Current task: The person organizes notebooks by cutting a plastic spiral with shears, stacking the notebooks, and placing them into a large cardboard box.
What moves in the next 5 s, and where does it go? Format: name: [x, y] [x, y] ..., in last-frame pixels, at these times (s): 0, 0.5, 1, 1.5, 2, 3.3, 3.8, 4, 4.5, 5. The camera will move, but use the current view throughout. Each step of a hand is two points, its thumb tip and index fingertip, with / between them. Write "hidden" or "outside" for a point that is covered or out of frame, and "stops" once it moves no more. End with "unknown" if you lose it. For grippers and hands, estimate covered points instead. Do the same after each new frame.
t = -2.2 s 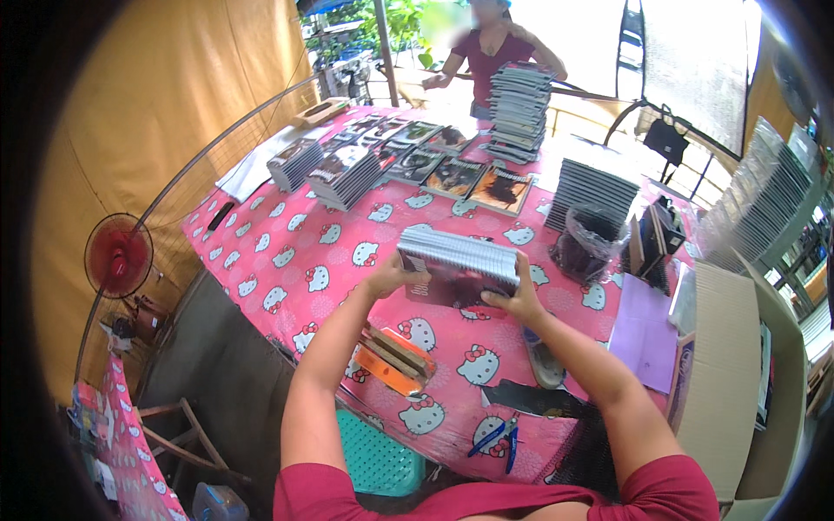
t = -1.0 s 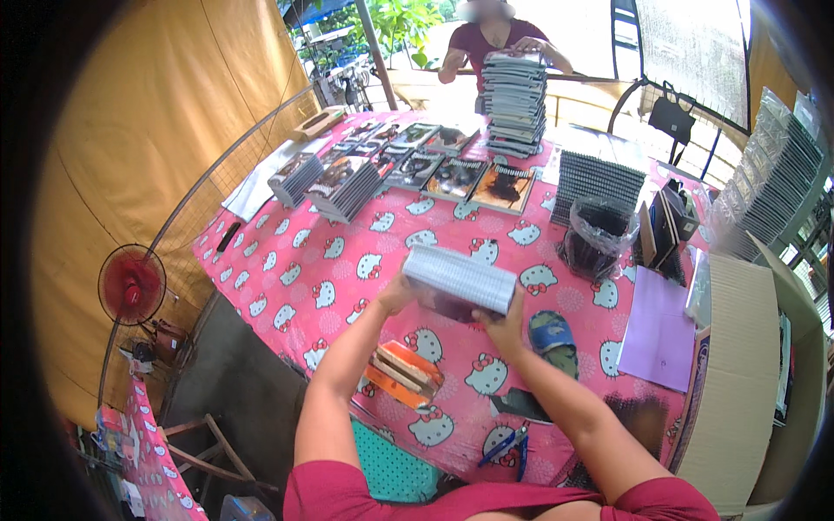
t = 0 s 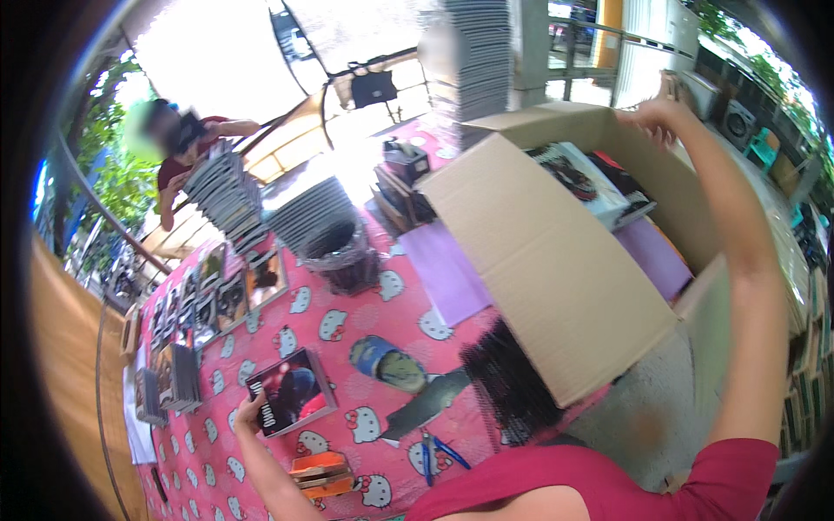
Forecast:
stack of dark red-and-black notebooks: [291, 392] [302, 411] stops
stack of dark red-and-black notebooks: [623, 185] [636, 183] [621, 173] [634, 165] outside [370, 412] [306, 379] [260, 380] [275, 380] [282, 381]
left hand: [265, 384]/[269, 389] [231, 388]/[226, 389] [253, 413]/[255, 418] [254, 421]/[255, 426] [224, 298]/[237, 277] [383, 441]/[345, 421] [309, 409]/[248, 372] [256, 380]/[230, 340] [270, 373]/[266, 368] [284, 376]/[269, 324]
right hand: [619, 112]/[637, 112] [644, 182]/[635, 193] [636, 173]/[620, 187] [629, 151]/[630, 152] outside [404, 426]/[373, 379] [335, 425]/[327, 403] [280, 420]/[279, 404] [266, 456]/[271, 458] [483, 103]/[503, 97]

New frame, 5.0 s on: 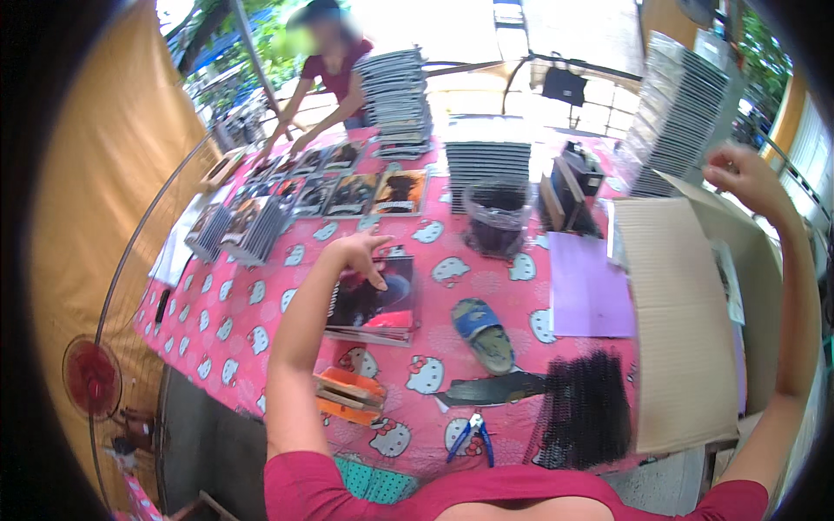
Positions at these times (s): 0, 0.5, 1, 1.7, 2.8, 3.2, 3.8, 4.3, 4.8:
stack of headdress-cover notebooks: [727, 280] [713, 275] [728, 265] [722, 266] [717, 260] stops
left hand: [377, 290]/[388, 235] [672, 332]/[710, 278] [682, 362]/[724, 324] stops
right hand: [704, 169]/[714, 172] [724, 257]/[706, 275] [740, 233]/[722, 252] [731, 237]/[711, 250] [736, 242]/[711, 253] [737, 242]/[713, 253] [735, 241]/[710, 253] stops

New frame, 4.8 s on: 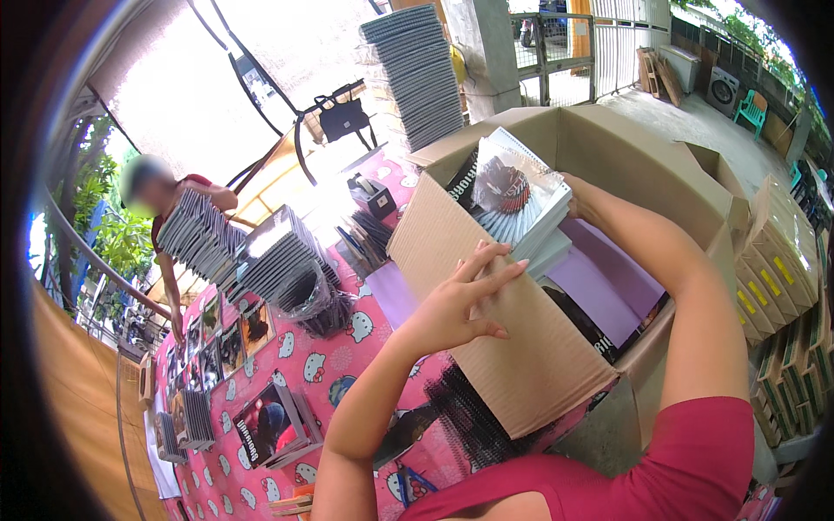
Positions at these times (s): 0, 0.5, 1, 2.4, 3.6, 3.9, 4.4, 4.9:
stack of headdress-cover notebooks: [508, 190] [513, 193] [507, 185] [332, 459] [255, 463] [239, 422] [260, 428] [260, 428]
stack of headdress-cover notebooks: [549, 251] [549, 251] hidden hidden hidden hidden hidden [525, 222]
left hand: [504, 338]/[524, 267] [502, 337]/[525, 268] [487, 332]/[480, 259] [344, 485]/[299, 493] [256, 488]/[248, 482] [227, 433]/[232, 427] [233, 432]/[241, 428] [271, 404]/[242, 410]
right hand: [531, 157]/[516, 188] [537, 150]/[519, 181] [511, 166]/[505, 175] [361, 452]/[328, 434] [273, 458]/[236, 421] [227, 412]/[228, 388] [365, 215]/[354, 173] [529, 211]/[536, 233]

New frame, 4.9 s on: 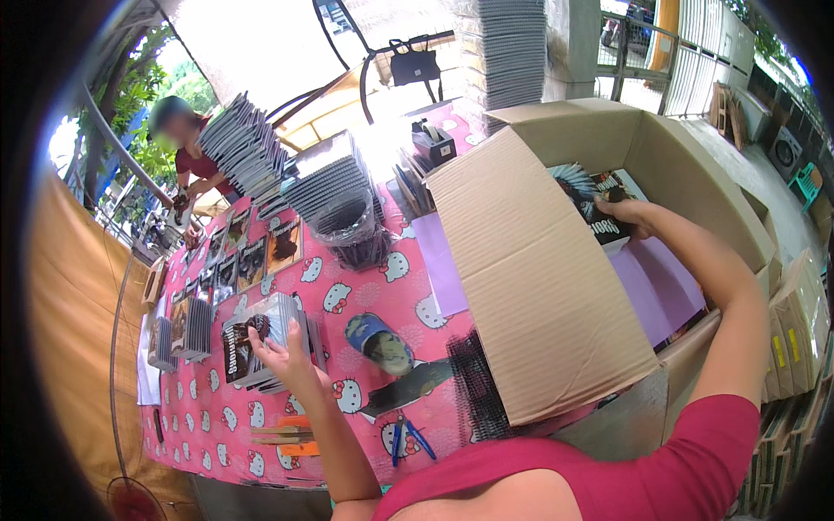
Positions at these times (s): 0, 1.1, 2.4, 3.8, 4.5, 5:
stack of headdress-cover notebooks: [586, 206] [589, 203] [203, 306] [249, 344] stops
purple sheet: [658, 287] [658, 287] hidden [664, 244] [401, 263] [467, 263]
large cardboard box: [593, 260] [593, 260] [593, 260] [593, 260] [593, 260] [614, 223]
left hand: [290, 323]/[254, 325] [299, 351]/[282, 340] [173, 324]/[189, 323] [241, 300]/[227, 273] [397, 273]/[384, 261] [445, 285]/[440, 259]
right hand: [592, 197]/[591, 220] [588, 182]/[583, 206] [208, 266]/[228, 276] [667, 228]/[677, 207] [361, 169]/[394, 173] [524, 126]/[528, 89]

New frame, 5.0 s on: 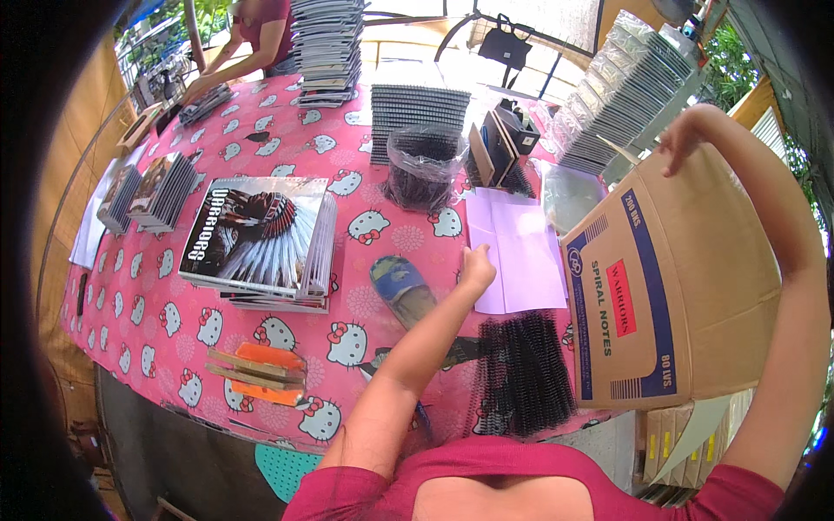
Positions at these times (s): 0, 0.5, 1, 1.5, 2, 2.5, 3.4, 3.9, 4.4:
single headdress-cover notebook: hidden hidden hidden hidden hidden [216, 214] [264, 204] [237, 366] [287, 393]
left hand: [480, 264]/[485, 238] [516, 286]/[514, 260] [514, 286]/[516, 256] [525, 277]/[521, 247] [253, 321]/[254, 304] [146, 283]/[155, 263] [209, 348]/[219, 325] [209, 371]/[208, 351] [262, 405]/[246, 390]
right hand: [655, 181]/[659, 152] [537, 203]/[550, 197] [544, 203]/[552, 202] [561, 182]/[563, 183] [513, 240]/[520, 227] [340, 300]/[348, 270] [307, 265]/[287, 235] [290, 416]/[276, 391] [326, 411]/[330, 396]

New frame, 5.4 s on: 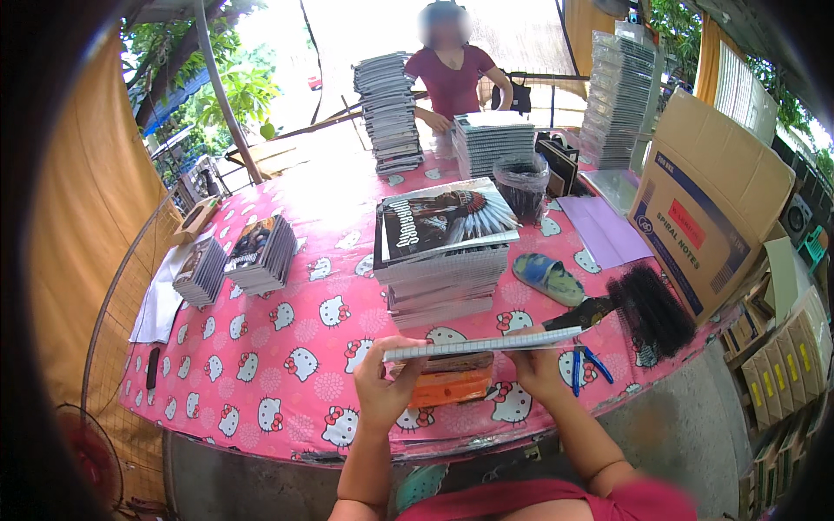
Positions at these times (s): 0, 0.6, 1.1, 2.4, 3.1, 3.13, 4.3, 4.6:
single headdress-cover notebook: [482, 345] [476, 343] [446, 344] [444, 356] [447, 362] stops
black plastic spiral coil: hidden hidden hidden [626, 288] [556, 370] [553, 374] [538, 338] [541, 334]
left hand: [421, 354]/[409, 342] [417, 360]/[401, 344] [415, 353]/[361, 321] [426, 371]/[394, 354] [433, 373]/[369, 346] [417, 374]/[351, 351] [499, 359]/[494, 351] [496, 358]/[493, 349]
right hand: [507, 350]/[509, 339] [505, 352]/[502, 344] [502, 362]/[499, 337] [622, 285]/[626, 282] [541, 388]/[537, 335] [536, 394]/[534, 338] [531, 350]/[525, 340] [531, 349]/[526, 335]

